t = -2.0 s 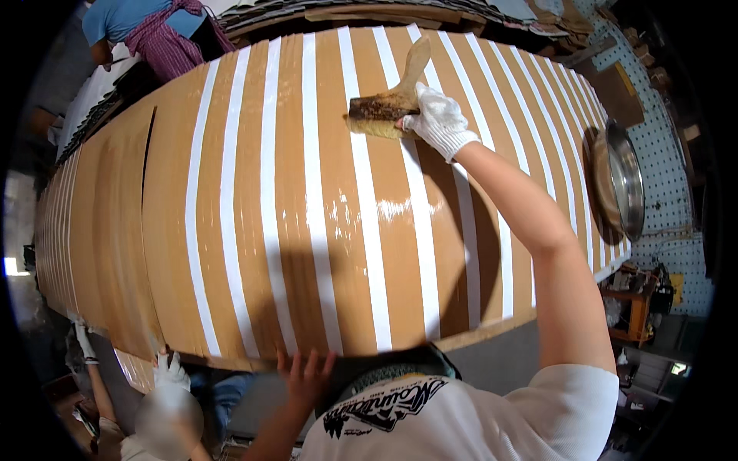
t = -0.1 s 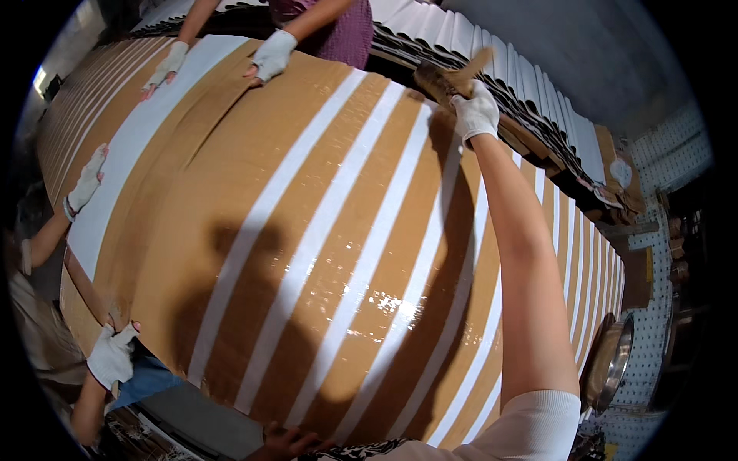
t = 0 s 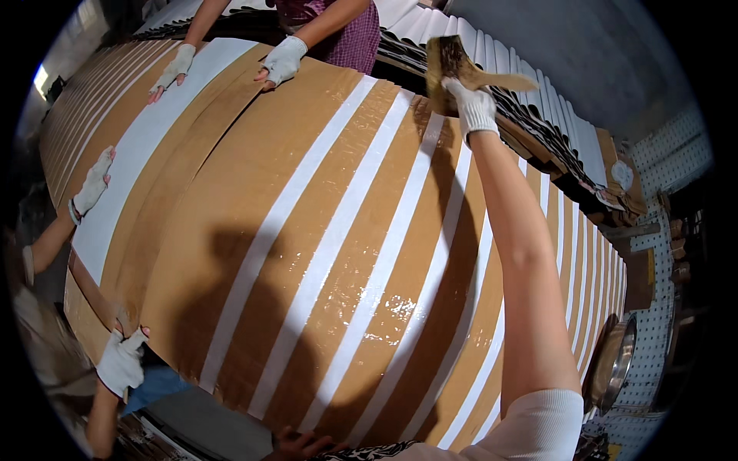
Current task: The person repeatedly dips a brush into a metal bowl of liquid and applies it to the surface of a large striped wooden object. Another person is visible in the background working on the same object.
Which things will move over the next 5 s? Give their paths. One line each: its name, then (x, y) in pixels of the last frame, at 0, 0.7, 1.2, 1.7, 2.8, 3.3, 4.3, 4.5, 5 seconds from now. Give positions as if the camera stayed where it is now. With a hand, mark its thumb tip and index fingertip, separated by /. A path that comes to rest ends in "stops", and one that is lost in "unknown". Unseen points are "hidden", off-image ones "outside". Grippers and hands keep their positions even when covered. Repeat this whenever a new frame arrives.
wide wooden-handled brush: (459, 76) (538, 191) (372, 120) (557, 245) (395, 265) (525, 366) (518, 411) (409, 402) (474, 407)
left hand: (331, 437)/(328, 430) (326, 436)/(327, 430) (324, 440)/(330, 435) (320, 429)/(330, 432) (319, 423)/(343, 424) (314, 438)/(341, 434) (272, 428)/(270, 413) (268, 420)/(263, 405) (264, 420)/(262, 404)
right hand: (438, 80)/(445, 82) (536, 183)/(541, 185) (372, 132)/(380, 131) (554, 234)/(554, 239) (389, 277)/(407, 264) (524, 361)/(529, 362) (510, 409)/(518, 399) (402, 412)/(420, 390) (465, 412)/(470, 400)

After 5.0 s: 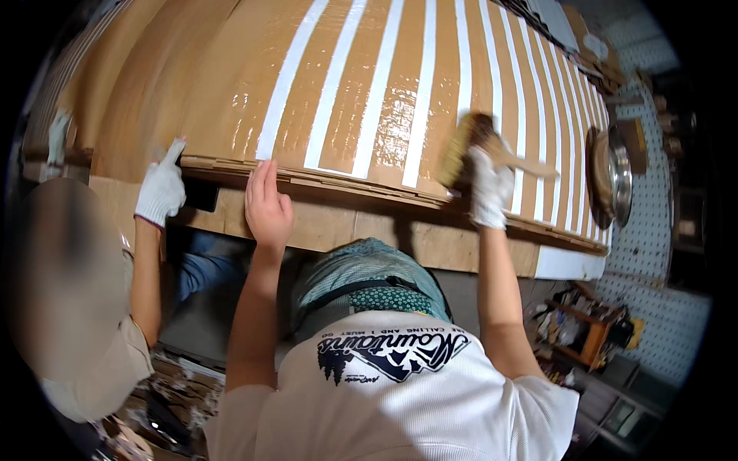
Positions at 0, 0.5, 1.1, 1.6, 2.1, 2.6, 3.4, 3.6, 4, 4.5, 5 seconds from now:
wide wooden-handled brush: (479, 150) (351, 124) (350, 180) (468, 184) (514, 195) (544, 199) (607, 180) (612, 186) (622, 173) (511, 119) (488, 11)
left hand: (277, 195)/(274, 163) (280, 188)/(272, 155) (279, 193)/(274, 158) (297, 200)/(289, 162) (436, 237)/(447, 207) (464, 230)/(470, 221) (518, 259)/(517, 247) (519, 262)/(517, 250) (487, 247)/(492, 228) (437, 227)/(451, 206) (440, 254)/(450, 236)
right hand: (470, 149)/(474, 150) (372, 133)/(360, 107) (370, 184)/(359, 155) (474, 190)/(466, 172) (525, 201)/(520, 187) (550, 208)/(547, 196) (610, 179)/(606, 182) (618, 184)/(613, 182) (631, 174)/(624, 165) (521, 129)/(523, 118) (493, 20)/(496, 13)

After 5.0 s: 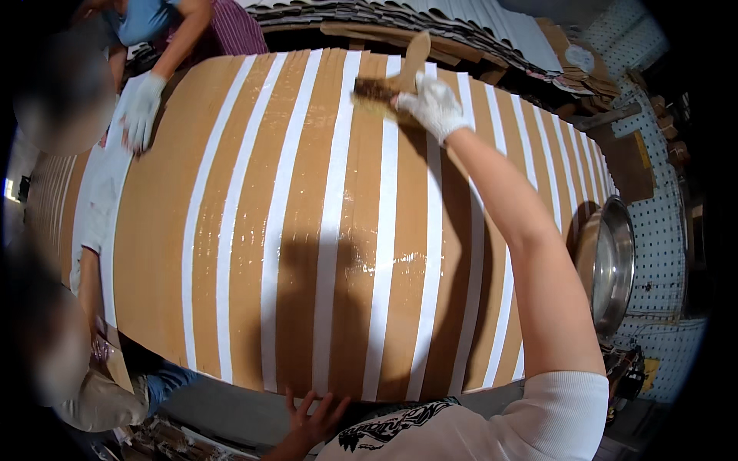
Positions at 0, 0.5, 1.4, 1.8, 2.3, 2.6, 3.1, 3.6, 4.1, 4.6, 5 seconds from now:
wide wooden-handled brush: (390, 88) (355, 180) (356, 324) (395, 329) (421, 348) (428, 392) (434, 125) (413, 104) (447, 390) (447, 376) (403, 399)
left hand: (338, 415)/(347, 402) (334, 406)/(346, 396) (326, 398)/(349, 384) (323, 397)/(349, 382) (331, 404)/(349, 385) (355, 404)/(376, 386) (352, 412)/(367, 395) (361, 405)/(364, 399) (355, 398)/(375, 384) (363, 402)/(380, 385) (317, 384)/(280, 374)
right hand: (397, 101)/(405, 84) (376, 178)/(357, 163) (380, 334)/(356, 320) (414, 340)/(402, 321) (438, 361)/(422, 351) (444, 381)/(429, 374) (442, 144)/(454, 130) (437, 108)/(430, 93) (466, 369)/(450, 365) (461, 378)/(457, 367) (430, 388)/(415, 380)

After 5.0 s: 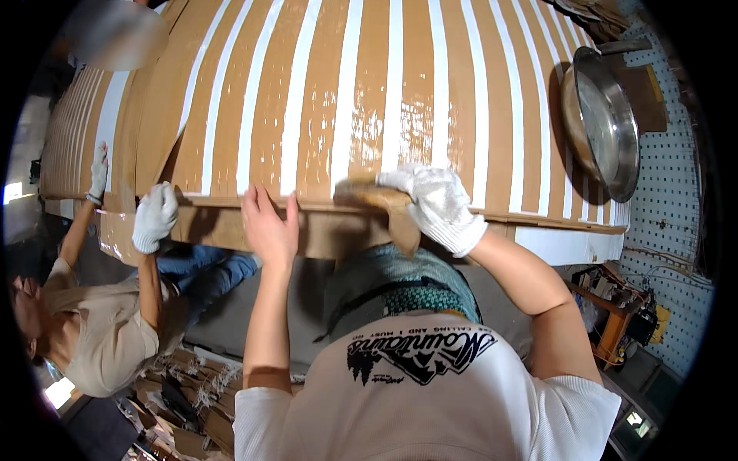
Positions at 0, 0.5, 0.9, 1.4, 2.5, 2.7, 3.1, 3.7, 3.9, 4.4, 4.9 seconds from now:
wide wooden-handled brush: (378, 199) outside outside outside outside outside outside outside outside (255, 9) (443, 11)
left hand: (293, 196)/(257, 185) (310, 214)/(263, 201) (317, 221)/(266, 205) (302, 242)/(264, 215) (333, 205)/(282, 209) (333, 225)/(278, 214) (327, 216)/(273, 208) (320, 214)/(271, 209) (322, 222)/(275, 203) (323, 225)/(279, 198) (324, 205)/(283, 187)
right hand: (408, 188)/(389, 173) (420, 8)/outside outside outside outside outside outside outside outside (258, 12)/(275, 11) (429, 6)/(433, 13)

